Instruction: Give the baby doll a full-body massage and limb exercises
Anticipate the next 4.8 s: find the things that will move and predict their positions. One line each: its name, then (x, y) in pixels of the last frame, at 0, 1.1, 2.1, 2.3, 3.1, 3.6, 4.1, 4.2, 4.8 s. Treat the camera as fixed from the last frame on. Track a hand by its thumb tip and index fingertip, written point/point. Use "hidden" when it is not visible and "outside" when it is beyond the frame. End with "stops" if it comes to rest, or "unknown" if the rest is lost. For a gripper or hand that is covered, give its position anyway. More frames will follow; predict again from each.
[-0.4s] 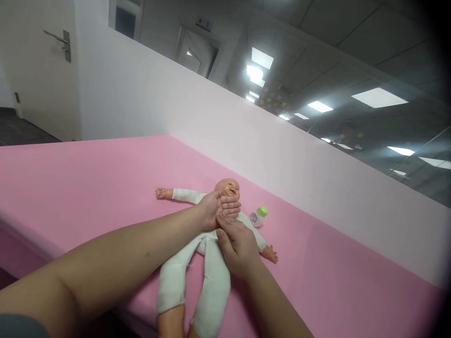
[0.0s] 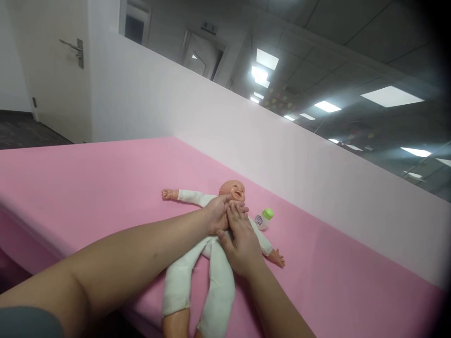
left hand: (233, 197)/(244, 202) (231, 194)/(241, 203) (223, 198)/(225, 198) (226, 200)/(226, 200) (242, 242)/(245, 237) (223, 206)/(224, 199) (223, 206)/(224, 198) (223, 206)/(223, 198) (229, 211)/(232, 209)
right hand: (219, 230)/(227, 205) (228, 231)/(227, 213) (224, 246)/(222, 217) (231, 231)/(235, 209) (242, 219)/(240, 209) (237, 224)/(239, 211) (217, 271)/(208, 236) (222, 251)/(217, 222) (243, 218)/(239, 211)

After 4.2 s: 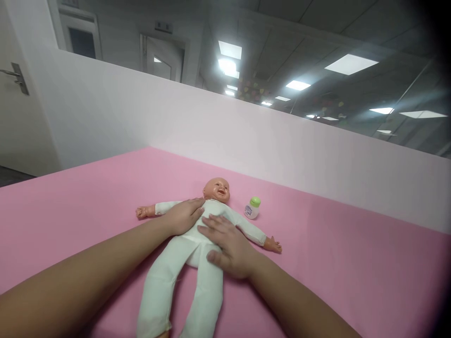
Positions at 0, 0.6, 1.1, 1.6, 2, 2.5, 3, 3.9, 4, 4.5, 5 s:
left hand: (205, 208)/(207, 200) (209, 213)/(215, 209) (224, 254)/(237, 231) (213, 216)/(213, 200) (207, 208)/(209, 200) (209, 206)/(211, 201) unknown
right hand: (205, 258)/(198, 228) (228, 215)/(225, 209) (227, 218)/(224, 209) (226, 219)/(224, 210) (202, 278)/(187, 262) (219, 225)/(219, 206) (225, 216)/(223, 204) (226, 218)/(223, 205) (227, 218)/(225, 206) (202, 265)/(194, 238) (223, 221)/(225, 205)

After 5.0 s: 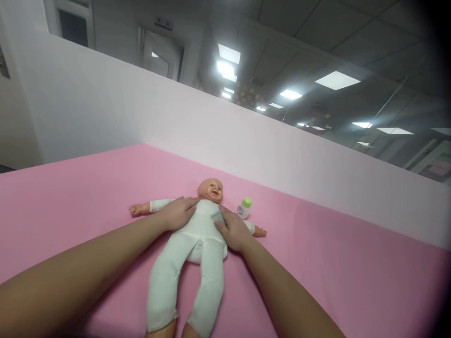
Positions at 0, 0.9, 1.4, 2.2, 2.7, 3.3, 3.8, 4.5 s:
left hand: (196, 206)/(202, 200) (171, 206)/(165, 202) (159, 203)/(153, 199) (161, 198)/(156, 191) (161, 197)/(159, 191) (158, 196)/(158, 191) (161, 195)/(159, 194) (161, 199)/(161, 195)
right hand: (215, 221)/(217, 205) (226, 229)/(235, 219) (253, 238)/(259, 233) (266, 225)/(266, 222) (259, 230)/(258, 226) (262, 228)/(260, 227) (260, 230)/(263, 233) (260, 228)/(261, 229)

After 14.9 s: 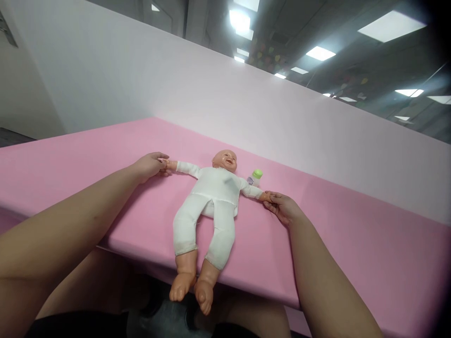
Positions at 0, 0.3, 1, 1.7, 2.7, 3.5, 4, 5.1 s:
right hand: (267, 197)/(266, 192) (267, 198)/(267, 191) (267, 194)/(265, 192) (257, 188)/(257, 188) (240, 194)/(236, 183) (262, 187)/(264, 189) (248, 187)/(254, 173) (249, 192)/(247, 190)

